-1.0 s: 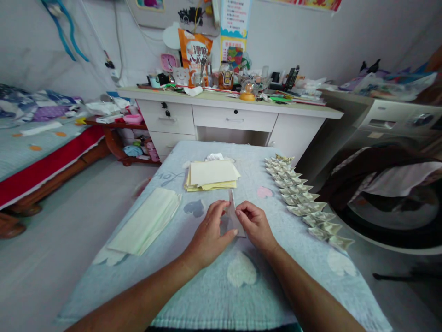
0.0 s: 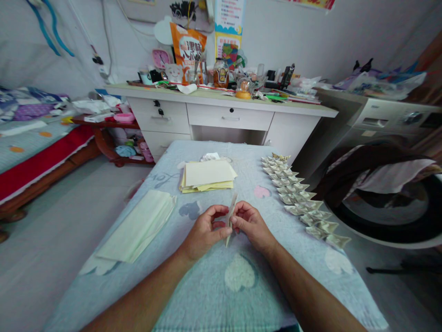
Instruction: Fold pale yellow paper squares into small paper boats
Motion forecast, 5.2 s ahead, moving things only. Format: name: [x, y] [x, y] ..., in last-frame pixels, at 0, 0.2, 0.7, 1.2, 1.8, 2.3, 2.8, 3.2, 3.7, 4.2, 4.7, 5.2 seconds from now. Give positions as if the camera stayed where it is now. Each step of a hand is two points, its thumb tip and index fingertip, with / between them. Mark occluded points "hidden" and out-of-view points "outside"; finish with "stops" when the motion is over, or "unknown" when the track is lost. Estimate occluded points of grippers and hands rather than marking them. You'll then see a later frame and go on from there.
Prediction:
folded pale yellow paper: [231, 219] [230, 220] [234, 219] [232, 222] [231, 230] [232, 233] [228, 233] [230, 231] [229, 229] [226, 223] [228, 219] [231, 227]
left hand: [232, 229]/[230, 212] [228, 226]/[228, 210] [227, 232]/[227, 205] [227, 228]/[225, 204] [223, 212]/[228, 210] [225, 217]/[229, 216] [223, 215]/[226, 218] [222, 214]/[225, 218] [222, 214]/[222, 219] [219, 210]/[219, 207] [227, 219]/[225, 217] [227, 222]/[229, 222]
right hand: [232, 220]/[235, 216] [233, 220]/[234, 215] [234, 225]/[233, 216] [234, 222]/[231, 215] [229, 225]/[225, 219] [227, 224]/[227, 222] [229, 225]/[226, 222] [229, 224]/[226, 223] [237, 220]/[225, 216] [232, 214]/[233, 219] [234, 212]/[234, 213] [234, 212]/[234, 218]

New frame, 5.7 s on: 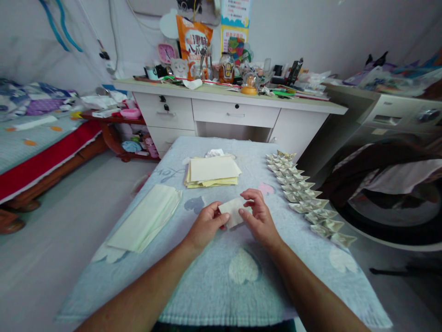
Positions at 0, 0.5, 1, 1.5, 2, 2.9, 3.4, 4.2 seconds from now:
right hand: [241, 211]/[241, 197] [236, 217]/[231, 210] [236, 218]/[233, 217] [236, 221]/[231, 220] [238, 219]/[234, 221] [237, 221]/[229, 214] [237, 221]/[230, 222] [237, 222]/[230, 223]

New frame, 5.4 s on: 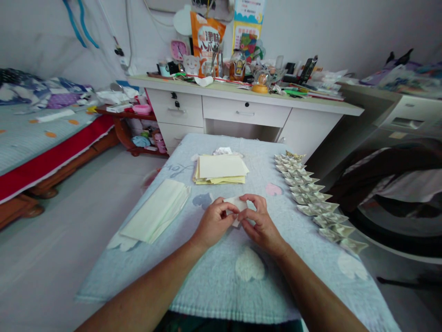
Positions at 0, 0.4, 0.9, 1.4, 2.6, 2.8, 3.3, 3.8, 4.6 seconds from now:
left hand: [235, 214]/[240, 214] [232, 210]/[238, 208] [233, 213]/[239, 208] [232, 212]/[236, 211] [232, 211]/[234, 213] [231, 209]/[236, 208] [239, 215]/[237, 209] [238, 213]/[235, 194] [236, 215]/[240, 212]
right hand: [245, 220]/[237, 221] [243, 215]/[245, 218] [238, 214]/[242, 225] [236, 217]/[244, 228] [235, 218]/[242, 229] [236, 220]/[238, 228] [242, 209]/[244, 203] [241, 210]/[243, 210] [249, 208]/[246, 202]

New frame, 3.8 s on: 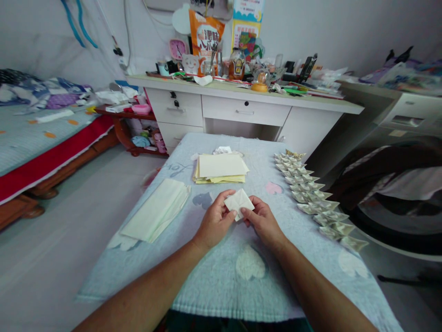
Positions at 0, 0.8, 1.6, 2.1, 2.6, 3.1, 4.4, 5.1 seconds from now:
folded pale yellow paper: [239, 204] [240, 213] [240, 219] [243, 222] [244, 223] stops
left hand: [238, 212]/[235, 194] [236, 214]/[240, 211] [239, 223]/[240, 206] [237, 216]/[238, 213] [239, 216]/[239, 220] stops
right hand: [241, 209]/[243, 209] [249, 207]/[246, 200] [246, 210]/[246, 209] [243, 212]/[244, 214] stops

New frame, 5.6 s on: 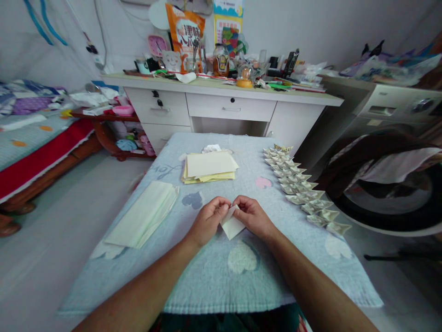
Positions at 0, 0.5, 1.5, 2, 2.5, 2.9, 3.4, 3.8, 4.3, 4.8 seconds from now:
folded pale yellow paper: [233, 223] [234, 222] [234, 215] [234, 215] [232, 216] [232, 213] stops
left hand: [229, 206]/[231, 207] [232, 211]/[230, 215] [230, 214]/[228, 218] [230, 213]/[230, 216] [229, 213]/[230, 216] [229, 212]/[226, 213] stops
right hand: [230, 209]/[234, 212] [236, 206]/[238, 210] [235, 208]/[237, 212] [236, 209]/[236, 211] [231, 212]/[233, 213] [235, 208]/[236, 208] [238, 206]/[239, 208] [238, 207]/[238, 211] [236, 208]/[235, 209] [235, 208]/[236, 209]

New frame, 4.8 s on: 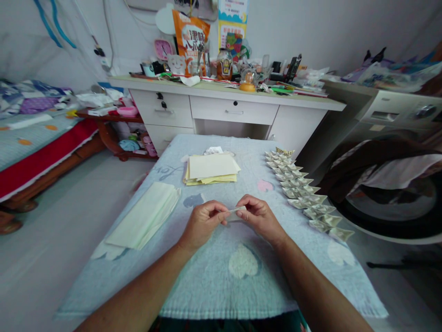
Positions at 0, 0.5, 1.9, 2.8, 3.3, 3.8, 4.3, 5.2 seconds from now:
folded pale yellow paper: [235, 215] [235, 220] [232, 224] [230, 220] [230, 215] [232, 218] [231, 206] [234, 212]
left hand: [229, 213]/[228, 216] [231, 216]/[229, 218] [228, 214]/[233, 212] [226, 212]/[234, 212] [226, 211]/[228, 197] [229, 211]/[227, 213] [227, 211]/[221, 200] [232, 225]/[236, 224]
right hand: [237, 211]/[237, 212] [236, 212]/[237, 216] [233, 212]/[235, 217] [238, 208]/[241, 212] [238, 208]/[241, 211] [241, 207]/[242, 212] [238, 206]/[242, 201] [238, 209]/[242, 204]

